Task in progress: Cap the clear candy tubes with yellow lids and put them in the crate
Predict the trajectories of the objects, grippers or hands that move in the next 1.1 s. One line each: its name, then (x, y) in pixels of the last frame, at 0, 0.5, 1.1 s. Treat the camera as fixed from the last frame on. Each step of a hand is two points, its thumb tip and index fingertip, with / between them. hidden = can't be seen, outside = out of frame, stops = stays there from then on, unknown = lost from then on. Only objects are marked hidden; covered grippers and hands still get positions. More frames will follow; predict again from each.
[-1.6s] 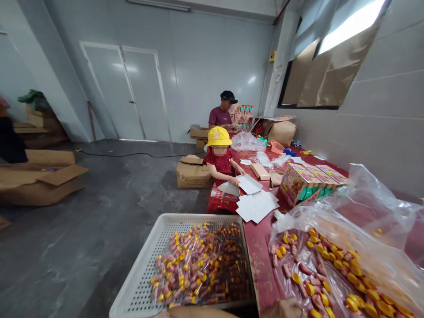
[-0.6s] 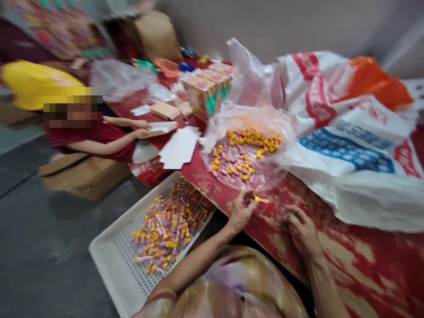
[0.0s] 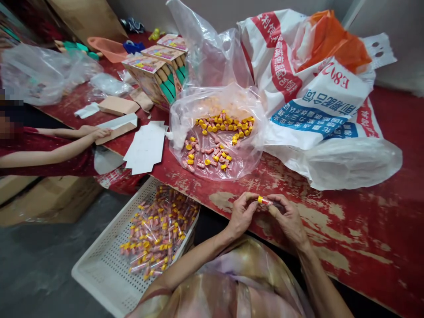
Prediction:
yellow lid with pink candy: (261, 201) (273, 205) (274, 205)
left hand: (259, 203)/(260, 199) (257, 209)/(269, 201) (235, 196)/(242, 188)
right hand: (268, 205)/(267, 199) (274, 208)/(274, 210) (279, 208)/(282, 213)

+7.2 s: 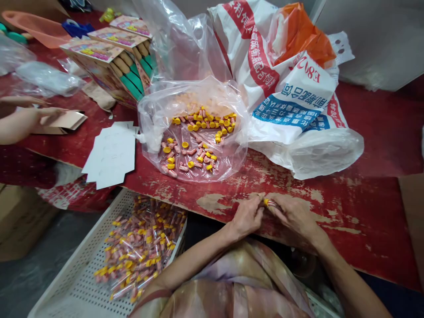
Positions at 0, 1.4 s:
left hand: (259, 208)/(266, 194) (235, 196)/(239, 186)
right hand: (269, 205)/(269, 204) (267, 203)/(262, 195)

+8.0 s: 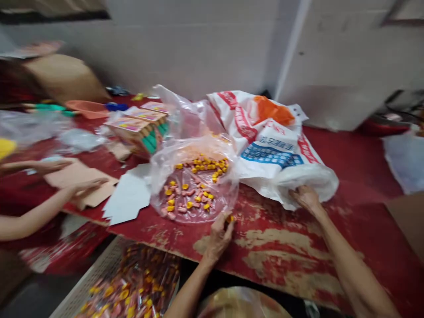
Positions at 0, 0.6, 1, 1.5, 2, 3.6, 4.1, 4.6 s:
yellow lid with pink candy: (231, 218) (247, 228) (245, 231) (265, 234) (267, 235) hidden hidden hidden
clear candy tube: hidden (262, 236) (255, 235) hidden hidden hidden hidden (241, 241)
left hand: (232, 221)/(233, 216) (249, 231)/(245, 223) (245, 235)/(247, 229) (251, 243)/(258, 234) (239, 237)/(244, 225) (245, 241)/(249, 236) (247, 242)/(251, 233) (237, 253)/(239, 239)

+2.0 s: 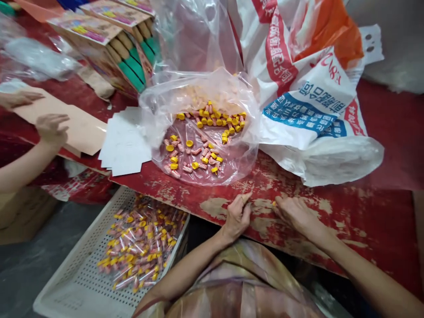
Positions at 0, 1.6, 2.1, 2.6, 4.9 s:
left hand: (247, 206)/(254, 195) (251, 208)/(256, 204) (253, 209)/(258, 201) (243, 219)/(246, 207) unknown

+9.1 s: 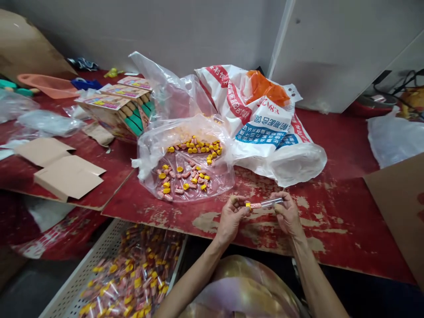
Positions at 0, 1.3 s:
left hand: (250, 207)/(244, 200) (260, 218)/(262, 210)
right hand: (275, 203)/(279, 196) (275, 222)/(267, 214)

